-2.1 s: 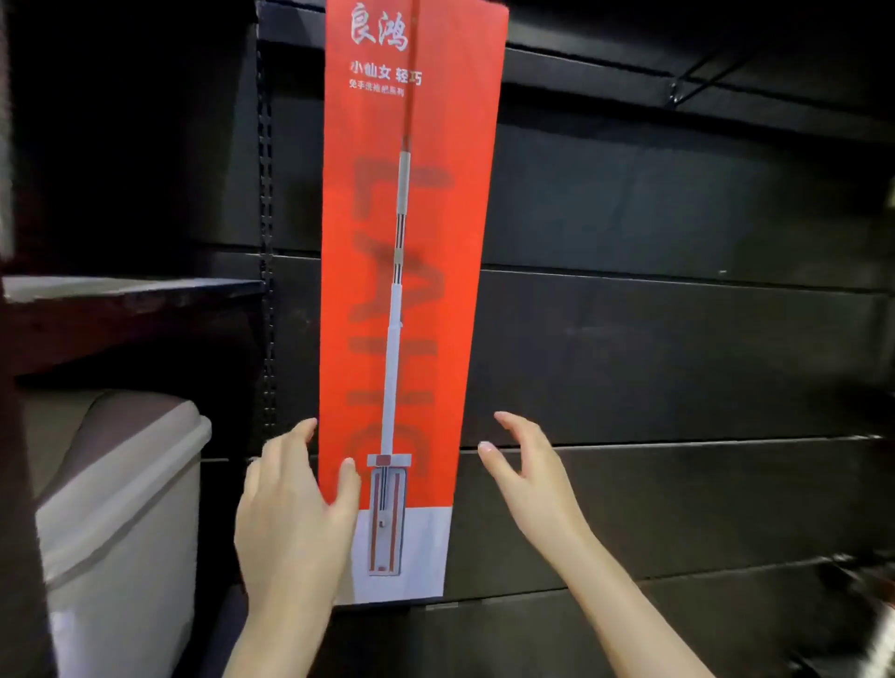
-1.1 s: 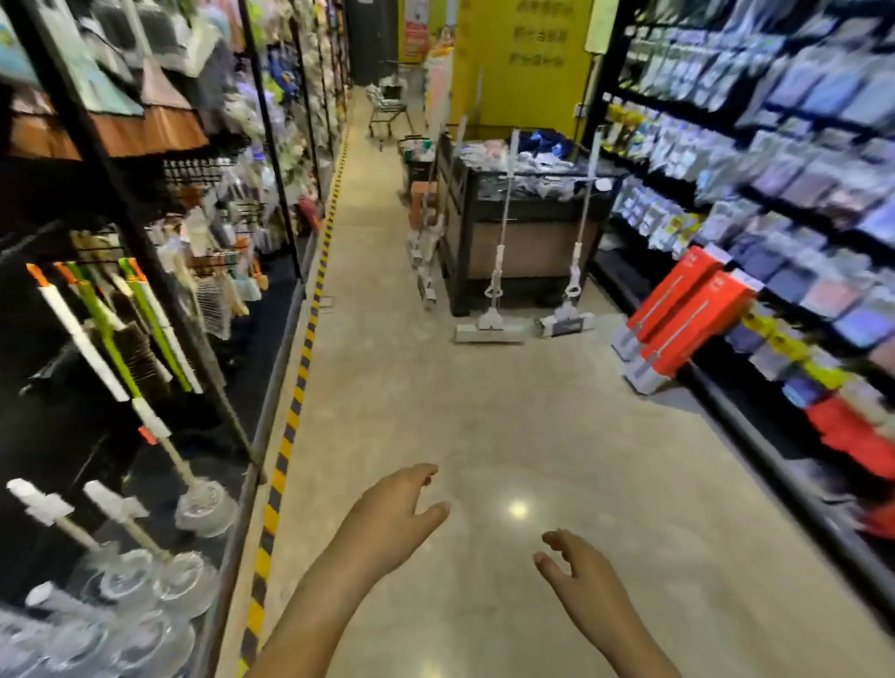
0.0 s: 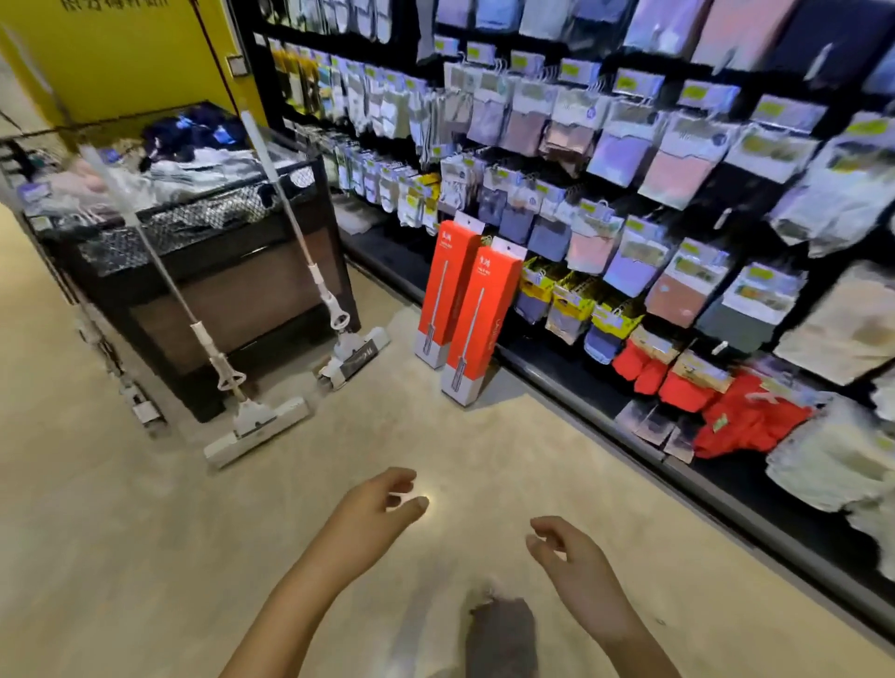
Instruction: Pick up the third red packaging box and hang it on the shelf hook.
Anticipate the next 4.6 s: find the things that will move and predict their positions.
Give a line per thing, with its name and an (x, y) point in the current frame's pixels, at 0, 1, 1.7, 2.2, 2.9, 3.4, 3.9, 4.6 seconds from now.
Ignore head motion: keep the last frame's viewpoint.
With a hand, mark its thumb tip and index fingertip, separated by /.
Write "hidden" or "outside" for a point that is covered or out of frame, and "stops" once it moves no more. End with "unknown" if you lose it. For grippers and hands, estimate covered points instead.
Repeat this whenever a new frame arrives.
tall red mop box: (482, 322) (482, 322) (482, 322) (482, 322) (487, 322) (485, 324) (484, 328) (488, 292)
left hand: (423, 499)/(418, 475) (440, 239)/(437, 239) (458, 217)/(459, 220) (463, 238)/(467, 239) (484, 258)/(488, 249) (477, 264)/(484, 254) (473, 262)/(487, 255) (465, 201)/(495, 190)
right hand: (526, 540)/(523, 528) (511, 270)/(513, 272) (499, 236)/(507, 244) (490, 258)/(509, 265) (494, 264)/(513, 256) (490, 262)/(511, 263) (486, 272)/(504, 266) (467, 213)/(501, 203)

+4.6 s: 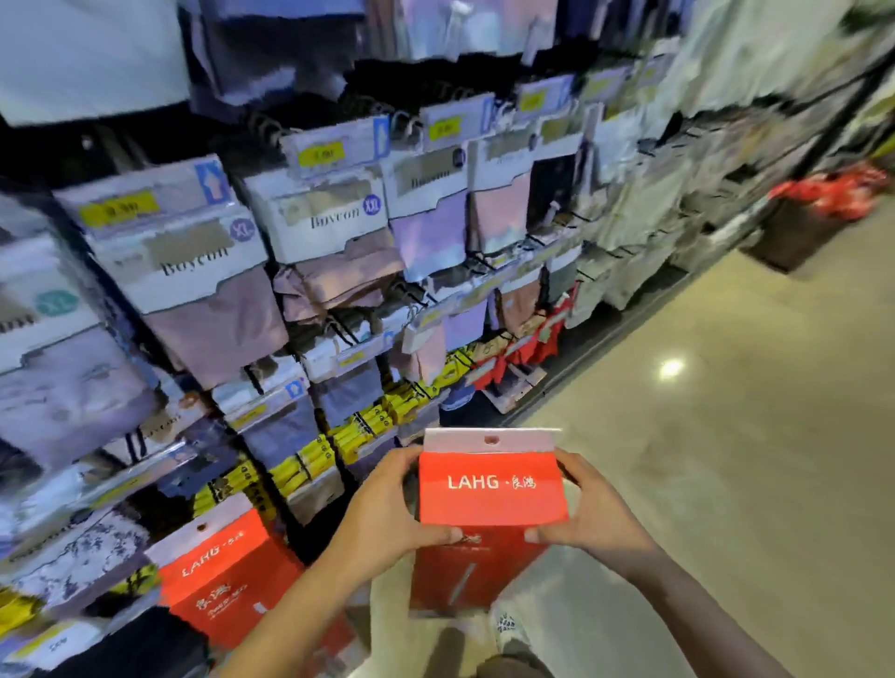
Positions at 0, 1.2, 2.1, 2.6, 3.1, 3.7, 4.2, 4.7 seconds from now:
tall red mop box: (482, 524) outside outside outside outside outside hidden hidden
left hand: (462, 537)/(436, 450) outside outside outside outside unknown
right hand: (524, 540)/(526, 452) outside outside outside outside unknown

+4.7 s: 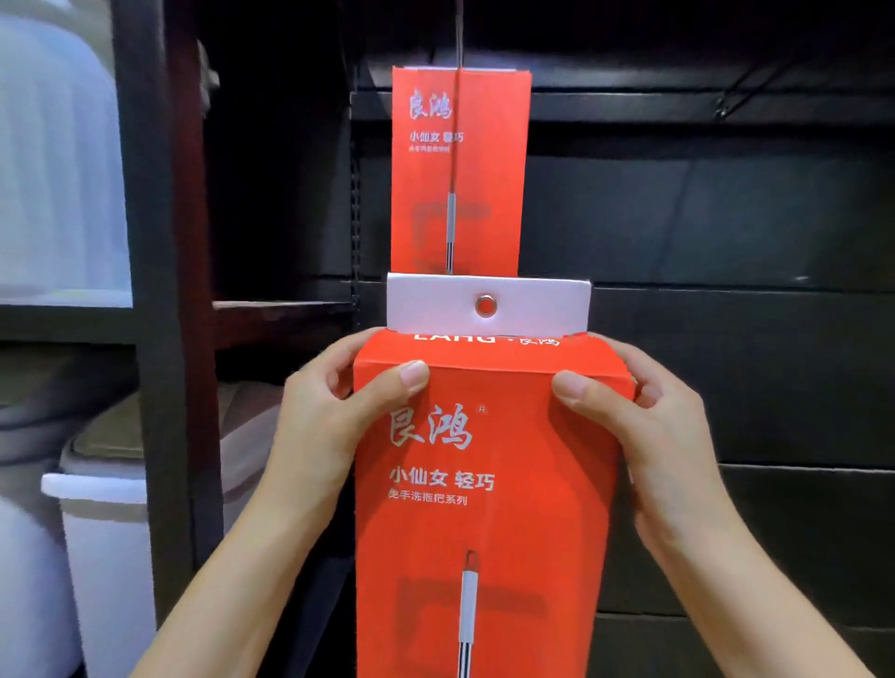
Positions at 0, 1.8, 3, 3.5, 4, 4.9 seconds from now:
tall red mop box: (482, 531) (459, 3) outside (459, 31) (455, 74) (458, 158)
left hand: (419, 377)/(424, 341) outside outside unknown
right hand: (565, 393)/(557, 337) outside outside outside outside/(494, 12) (504, 6)/(503, 78)

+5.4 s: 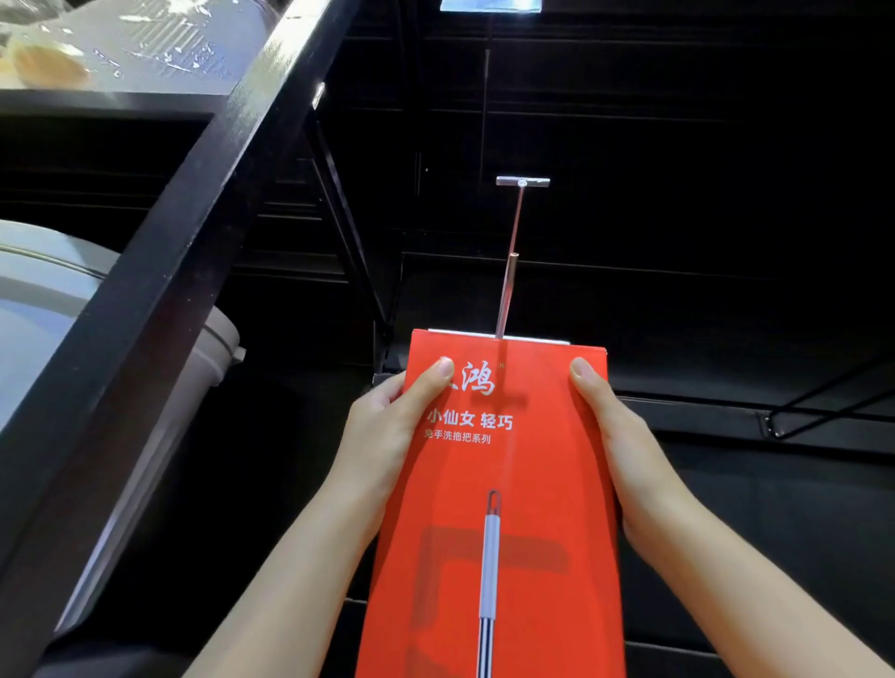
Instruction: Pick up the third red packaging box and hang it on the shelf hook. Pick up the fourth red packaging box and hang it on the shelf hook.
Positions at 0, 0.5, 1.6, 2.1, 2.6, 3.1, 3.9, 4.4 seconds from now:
tall red mop box: (499, 520) (486, 652) outside hidden hidden hidden hidden hidden
left hand: (461, 364)/(464, 384) (446, 559)/(442, 522) outside unknown

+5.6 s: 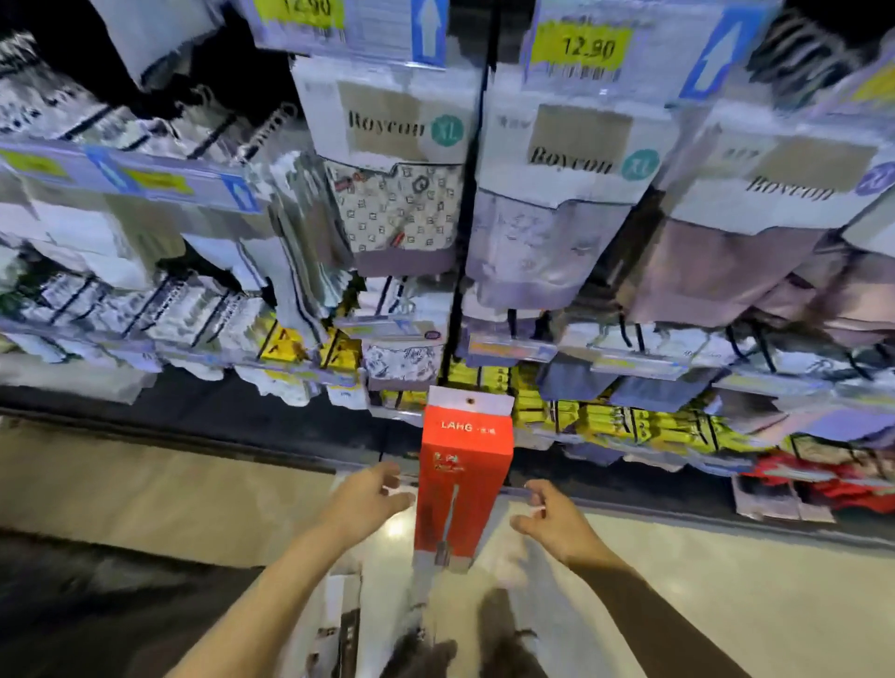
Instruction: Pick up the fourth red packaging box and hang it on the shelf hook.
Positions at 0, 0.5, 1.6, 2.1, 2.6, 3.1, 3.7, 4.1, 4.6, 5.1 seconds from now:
tall red mop box: (461, 475) (467, 474) (476, 540) (602, 623) outside outside hidden hidden hidden hidden
left hand: (412, 496)/(399, 468) (443, 453)/(441, 415) (444, 567)/(435, 502) outside/(667, 585) unknown
right hand: (510, 519)/(524, 484) (485, 476)/(502, 431) (512, 587)/(517, 516) outside unknown

